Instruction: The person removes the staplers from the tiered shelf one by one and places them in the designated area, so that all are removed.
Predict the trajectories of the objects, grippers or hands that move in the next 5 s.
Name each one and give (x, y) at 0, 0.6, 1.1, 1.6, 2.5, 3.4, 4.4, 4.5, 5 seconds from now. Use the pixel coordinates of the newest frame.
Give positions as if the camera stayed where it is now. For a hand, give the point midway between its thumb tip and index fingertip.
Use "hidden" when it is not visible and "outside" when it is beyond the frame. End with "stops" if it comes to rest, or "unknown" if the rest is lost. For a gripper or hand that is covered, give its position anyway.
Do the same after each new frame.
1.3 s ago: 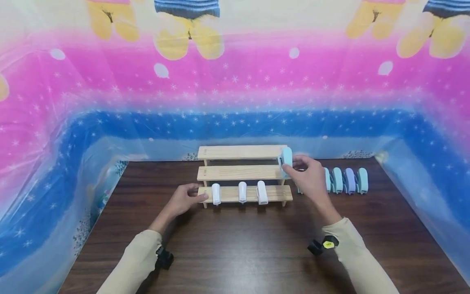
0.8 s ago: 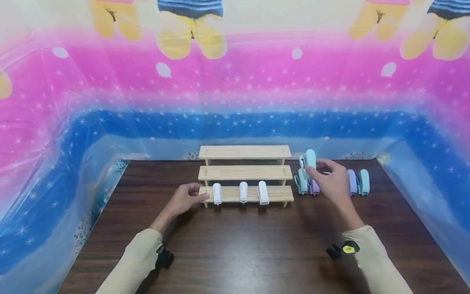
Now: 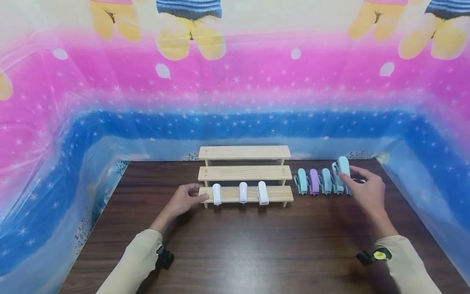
mint green stapler: (342, 169) (367, 168) (383, 169) (384, 177) (377, 182) stops
right hand: (335, 168) (358, 167) (372, 169) (373, 176) (369, 181) (367, 166) (304, 171) (300, 172) (278, 180)

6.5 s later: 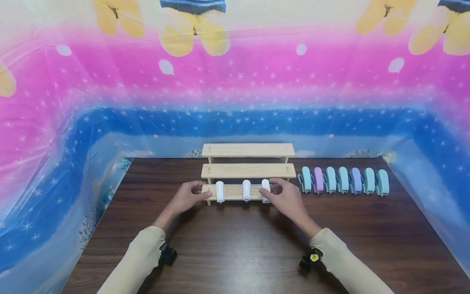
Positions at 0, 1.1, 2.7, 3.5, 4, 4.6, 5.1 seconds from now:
white stapler: (266, 190) (268, 190) (316, 196) (326, 204) stops
right hand: (259, 183) (261, 184) (308, 188) (316, 196) (317, 199) (317, 186) (287, 179)

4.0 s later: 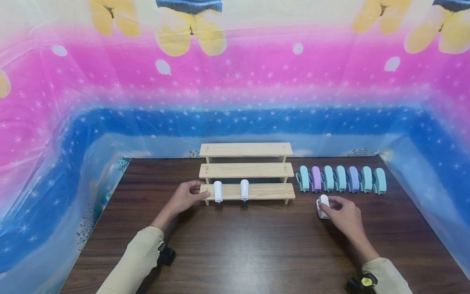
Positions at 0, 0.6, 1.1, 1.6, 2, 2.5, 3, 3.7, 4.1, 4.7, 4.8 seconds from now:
white stapler: (245, 189) (245, 189) (245, 189) (245, 189) (245, 189) (244, 189) (244, 188) (252, 190) (262, 190) (282, 186) (286, 186)
right hand: (315, 198) (314, 185) (284, 179) (257, 179) (247, 182) (239, 183) (238, 183) (245, 185) (255, 186) (275, 181) (278, 180)

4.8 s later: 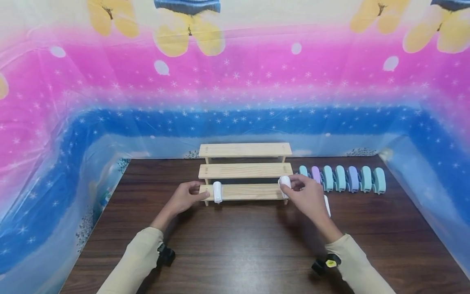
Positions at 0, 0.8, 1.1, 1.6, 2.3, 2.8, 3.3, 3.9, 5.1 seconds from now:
white stapler: (285, 186) (325, 184) (336, 189) (339, 197) (337, 203) stops
right hand: (277, 180) (316, 178) (327, 182) (331, 189) (328, 196) (332, 185) (316, 176) (282, 171) (228, 178)

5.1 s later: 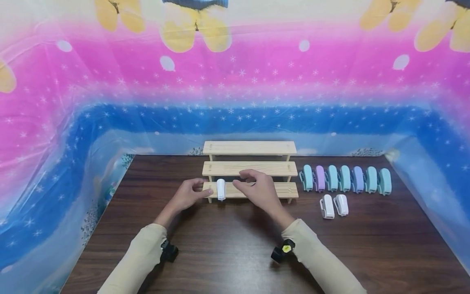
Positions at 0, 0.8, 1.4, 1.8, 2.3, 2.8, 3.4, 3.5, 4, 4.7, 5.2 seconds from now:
white stapler: (221, 189) (221, 189) (220, 189) (222, 190) (230, 186) (250, 182) (278, 180) (283, 179) (307, 179) (342, 183) (356, 192)
right hand: (232, 176) (218, 182) (216, 183) (218, 184) (226, 181) (244, 175) (272, 173) (276, 172) (299, 172) (333, 176) (347, 183)

